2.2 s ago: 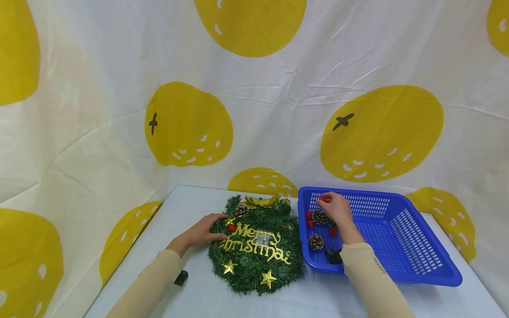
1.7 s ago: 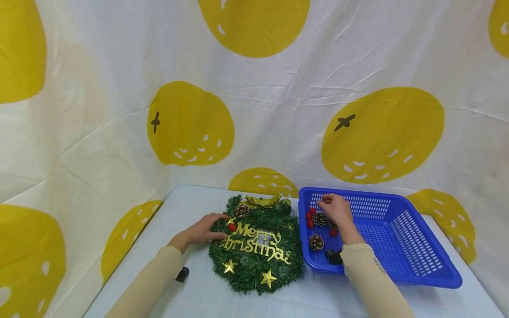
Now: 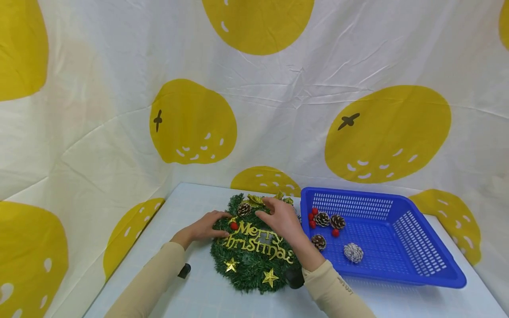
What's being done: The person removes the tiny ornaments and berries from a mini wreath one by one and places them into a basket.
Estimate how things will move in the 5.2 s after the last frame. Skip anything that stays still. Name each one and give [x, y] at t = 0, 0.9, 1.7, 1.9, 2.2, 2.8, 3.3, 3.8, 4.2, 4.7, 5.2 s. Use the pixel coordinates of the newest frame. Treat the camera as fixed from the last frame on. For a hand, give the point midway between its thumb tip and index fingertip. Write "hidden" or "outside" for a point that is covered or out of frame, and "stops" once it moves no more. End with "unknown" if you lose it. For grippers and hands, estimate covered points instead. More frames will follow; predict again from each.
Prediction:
right hand: [258, 207] [239, 222] [233, 228] [231, 228] [231, 227] [229, 229] [229, 230] [229, 232] [229, 233] [229, 231] [230, 225]

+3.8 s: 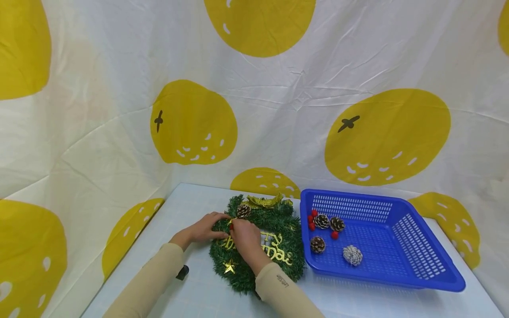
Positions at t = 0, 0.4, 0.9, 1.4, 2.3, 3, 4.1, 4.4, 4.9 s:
small red berry: [231, 226] [232, 225] [233, 224] [233, 222] [251, 201] [265, 192] [298, 181] [308, 181] [323, 186]
right hand: [229, 233] [229, 234] [229, 232] [230, 225] [247, 203] [262, 192] [296, 181] [308, 181] [323, 187]

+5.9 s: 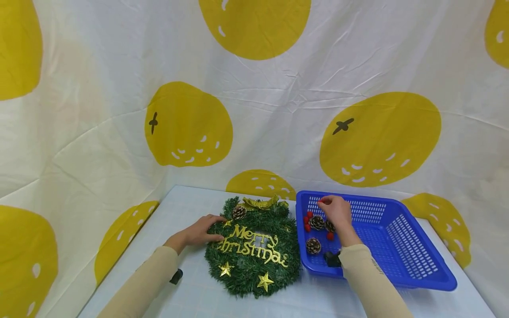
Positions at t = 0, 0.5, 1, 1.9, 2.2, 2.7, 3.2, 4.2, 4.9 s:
small red berry: [323, 201] [322, 205] [318, 213] stops
right hand: [321, 204] [320, 209] [321, 209] [306, 193] [296, 189] [276, 189] [264, 192] [249, 203] [244, 207]

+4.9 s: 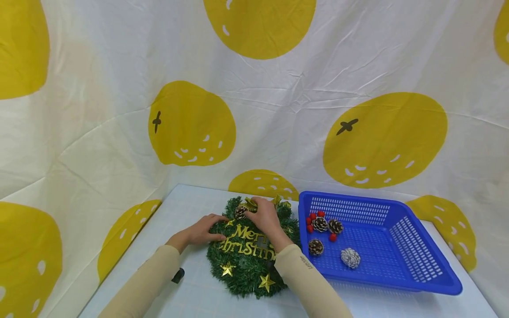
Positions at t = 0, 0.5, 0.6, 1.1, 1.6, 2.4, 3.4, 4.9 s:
white-tipped brown pine cone: [241, 212] [241, 212] [242, 211] [242, 211] [243, 210] [254, 197] [288, 196] [339, 201]
right hand: [246, 207] [242, 211] [241, 211] [238, 212] [239, 211] [250, 197] [285, 193] [337, 201]

